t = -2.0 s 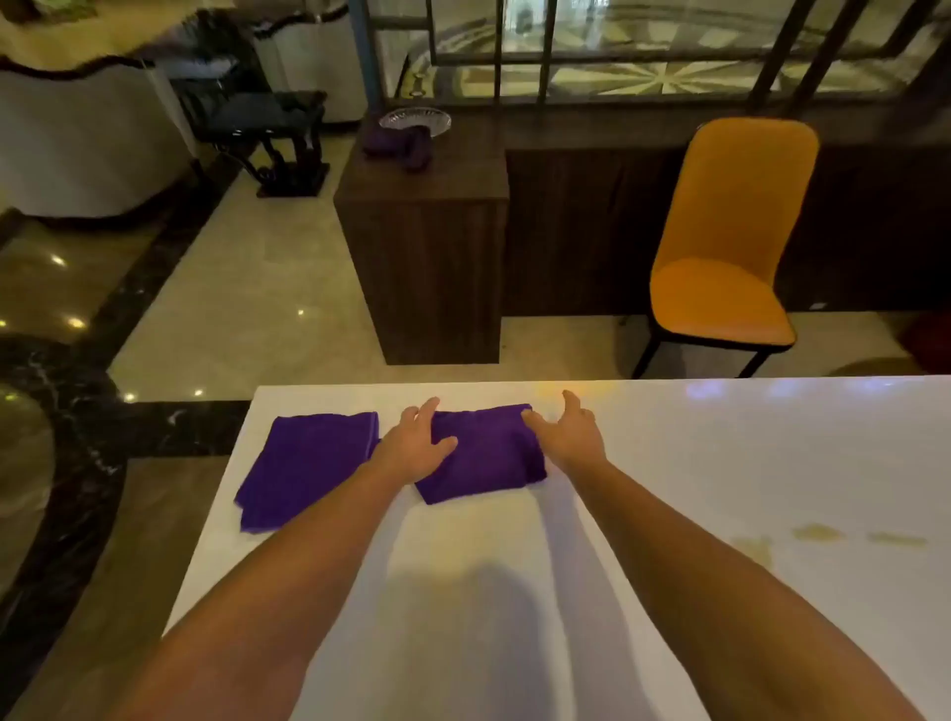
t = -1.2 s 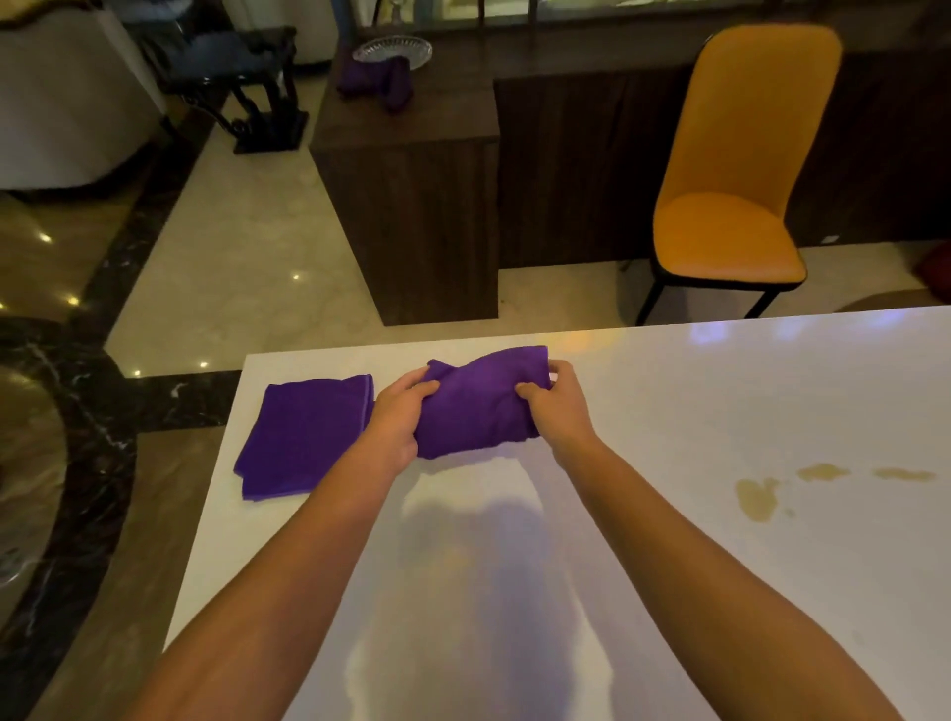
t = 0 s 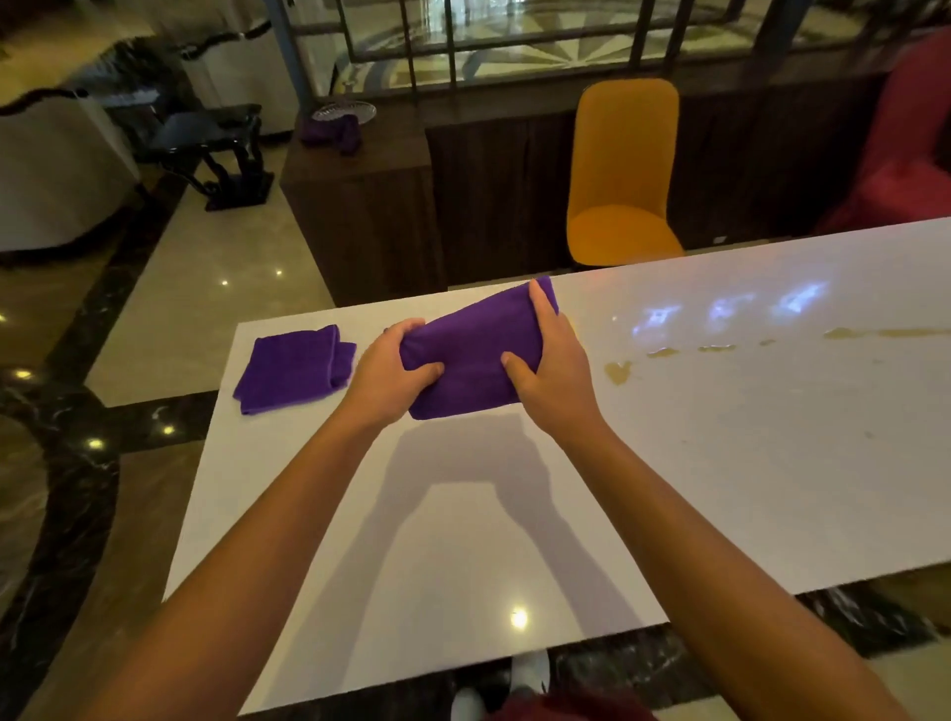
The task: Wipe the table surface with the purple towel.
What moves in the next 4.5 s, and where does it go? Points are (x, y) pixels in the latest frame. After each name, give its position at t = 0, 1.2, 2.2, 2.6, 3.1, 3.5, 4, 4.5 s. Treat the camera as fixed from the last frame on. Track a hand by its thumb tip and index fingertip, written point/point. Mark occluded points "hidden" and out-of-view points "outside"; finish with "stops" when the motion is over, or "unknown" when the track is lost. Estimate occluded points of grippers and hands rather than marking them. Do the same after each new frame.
folded dark purple towel: (478, 354) (567, 384) (515, 359) (647, 402) (585, 337) (684, 397) (623, 351) (741, 374)
left hand: (438, 361)/(420, 317) (558, 389)/(511, 383) (494, 418)/(462, 418) (556, 390)/(527, 383) (554, 391)/(524, 390) (560, 392)/(527, 390) (562, 392)/(526, 390) (643, 356)/(605, 366)
right hand: (500, 351)/(535, 287) (588, 365)/(574, 329) (507, 366)/(505, 342) (637, 406)/(626, 376) (578, 340)/(573, 316) (675, 397)/(666, 368) (621, 354)/(609, 331) (737, 374)/(718, 348)

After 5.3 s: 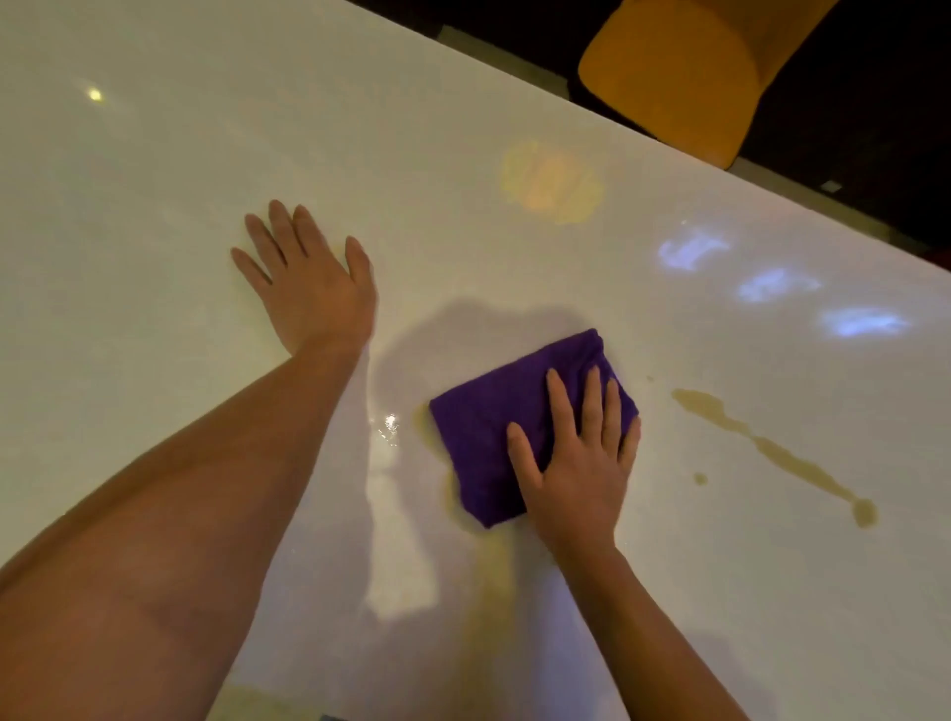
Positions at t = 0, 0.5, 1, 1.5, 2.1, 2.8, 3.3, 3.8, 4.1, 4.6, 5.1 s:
folded dark purple towel: (530, 427) (534, 275) (660, 467) (701, 314) (729, 463) (808, 556) (865, 369) (907, 607) (893, 424) (811, 671) (691, 455)
left hand: (343, 244)/(287, 217) (346, 253)/(292, 221) (549, 296)/(516, 262) (553, 292)/(502, 261) (552, 296)/(499, 264) (696, 356)/(686, 314) (758, 366)/(715, 324) (757, 369)/(715, 324) (758, 371)/(716, 325) (769, 375)/(731, 330) (373, 588)/(318, 561)
right hand: (516, 426)/(557, 378) (526, 275)/(546, 228) (659, 467)/(671, 407) (705, 318)/(718, 274) (682, 427)/(713, 381) (765, 536)/(788, 480) (842, 348)/(871, 304) (851, 582)/(889, 523) (867, 408)/(888, 364) (764, 661)/(787, 590) (658, 453)/(686, 394)

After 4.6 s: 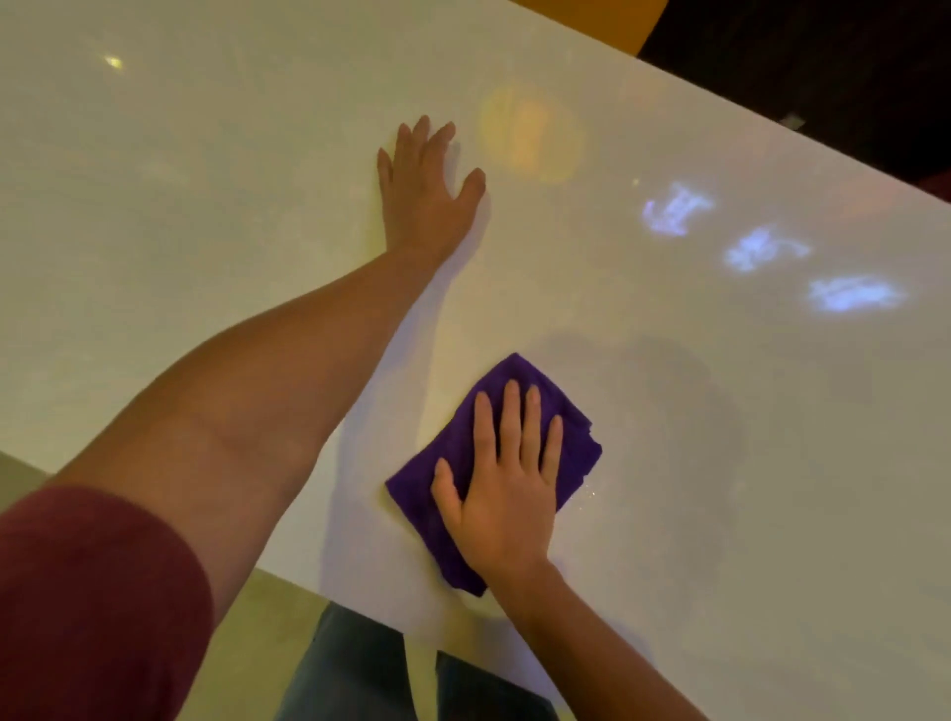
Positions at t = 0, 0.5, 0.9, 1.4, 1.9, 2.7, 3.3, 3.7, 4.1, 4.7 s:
folded dark purple towel: (495, 471) (399, 257) (369, 455) (228, 210) (220, 381) (130, 380) outside outside outside (16, 258)
left hand: (472, 171)/(445, 130) (50, 339)/outside (0, 324)/outside outside outside outside outside outside outside outside
right hand: (447, 457)/(489, 398) (348, 241)/(398, 196) (327, 441)/(381, 387) (165, 198)/(223, 152) (159, 385)/(212, 314) (77, 381)/(136, 316) outside outside outside outside/(47, 199)

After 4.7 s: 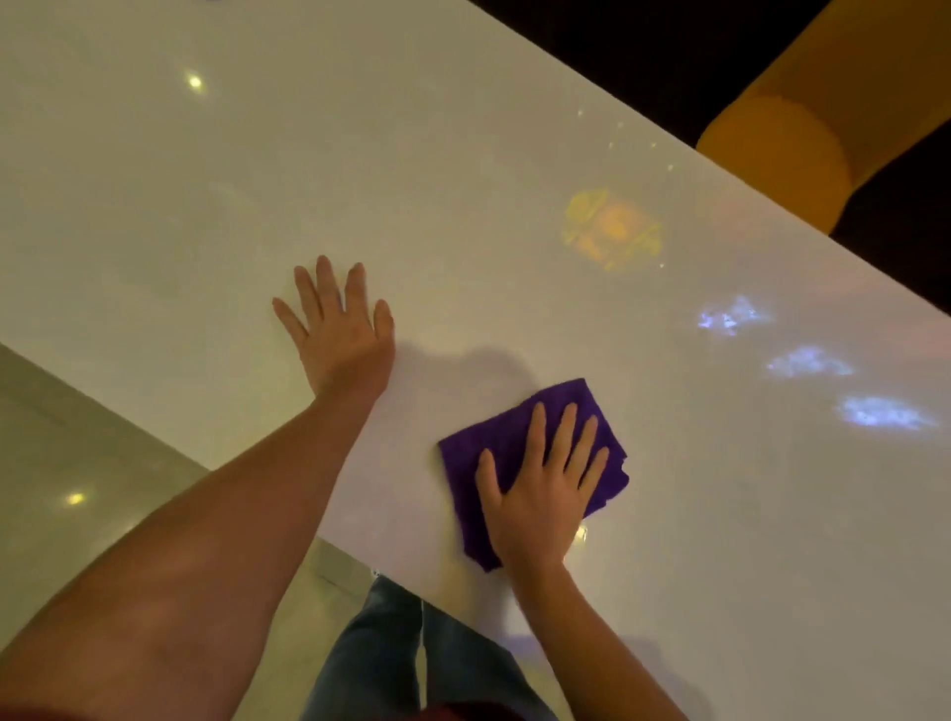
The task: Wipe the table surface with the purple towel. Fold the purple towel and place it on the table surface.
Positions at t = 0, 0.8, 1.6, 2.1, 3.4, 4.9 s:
folded dark purple towel: (532, 470) (682, 335) (423, 447) (316, 274) outside (347, 18)
left hand: (373, 306)/(349, 269) (374, 309)/(348, 271) (335, 367)/(334, 335) (309, 218)/(322, 213) outside outside
right hand: (491, 448)/(544, 410) (649, 308)/(698, 295) (421, 403)/(446, 366) (374, 193)/(407, 210) outside outside

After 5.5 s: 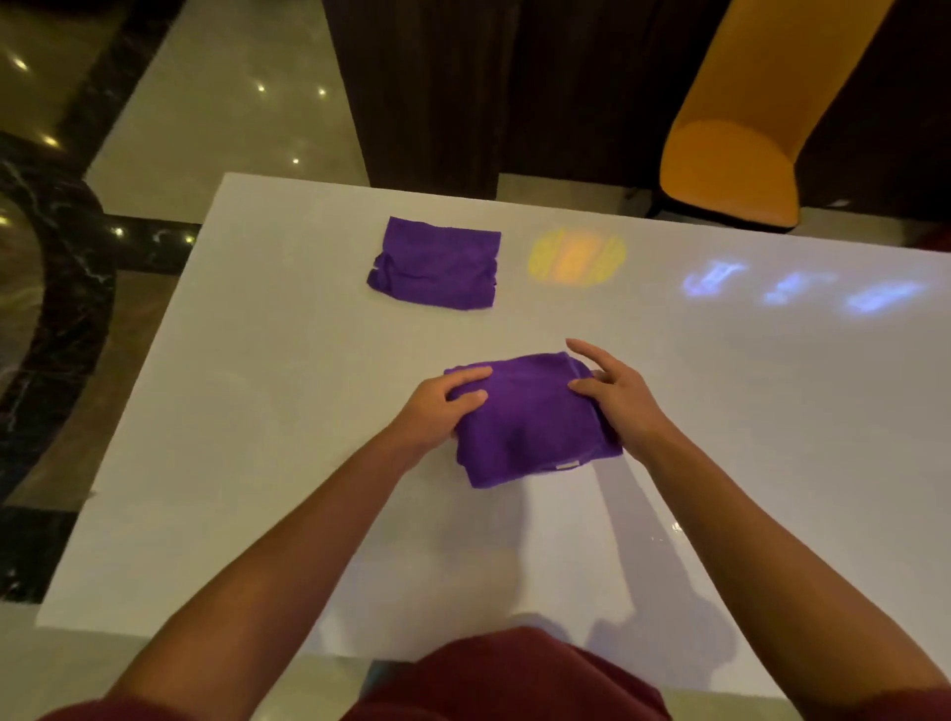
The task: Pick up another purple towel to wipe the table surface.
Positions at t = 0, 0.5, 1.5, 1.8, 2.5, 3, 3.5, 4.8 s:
folded purple towel with white tag: (530, 418) (566, 431) (587, 452) (564, 380) (635, 313) (742, 512) (662, 308) (910, 520)
left hand: (483, 397)/(490, 372) (419, 458)/(392, 432) (415, 462)/(378, 441) (419, 470)/(389, 451) (563, 418)/(527, 398) (563, 419)/(528, 399) (566, 418)/(530, 398) (686, 435)/(642, 419)
right hand: (574, 382)/(566, 341) (518, 440)/(526, 403) (545, 480)/(545, 434) (538, 412)/(532, 370) (607, 333)/(603, 300) (710, 536)/(699, 491) (639, 323)/(634, 292) (878, 538)/(868, 495)

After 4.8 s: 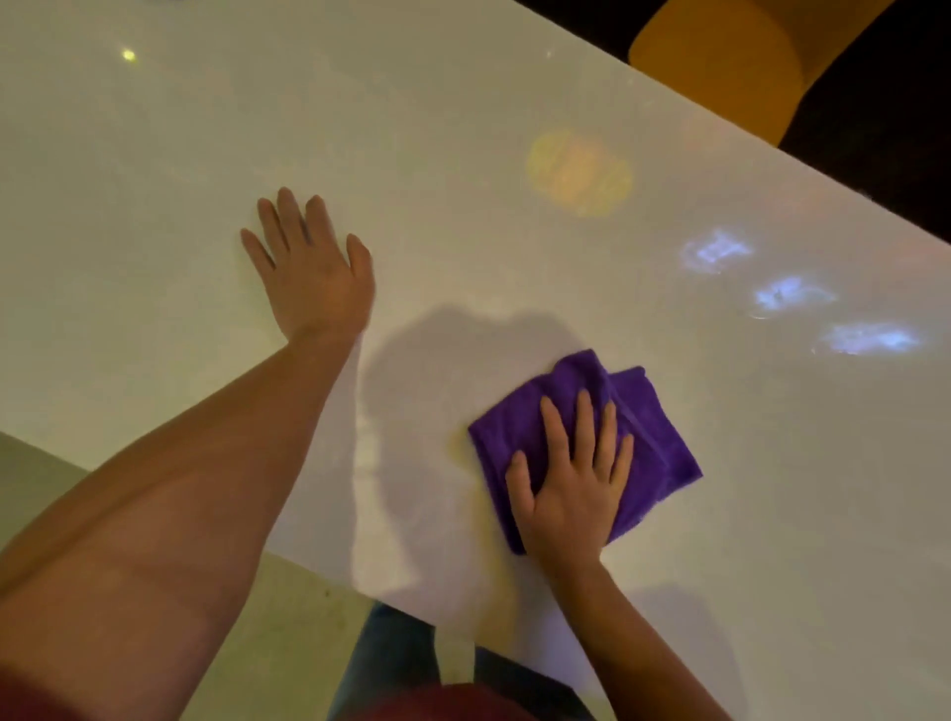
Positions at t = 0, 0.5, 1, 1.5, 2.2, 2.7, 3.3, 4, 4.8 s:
folded purple towel with white tag: (581, 450) (628, 298) (743, 349) (737, 541) (845, 381) (882, 500) (866, 671) (727, 619) (579, 536)
left hand: (346, 243)/(306, 207) (369, 264)/(342, 219) (602, 335)/(567, 293) (607, 334)/(568, 292) (632, 353)/(597, 316) (753, 422)/(722, 377) (755, 422)/(719, 375) (421, 476)/(373, 448) (406, 473)/(360, 441)
right hand: (521, 449)/(550, 406) (576, 301)/(599, 256) (693, 349)/(710, 309) (680, 539)/(705, 488) (797, 381)/(813, 340) (830, 510)/(839, 458) (805, 676)/(825, 619) (669, 637)/(678, 573) (520, 559)/(530, 497)

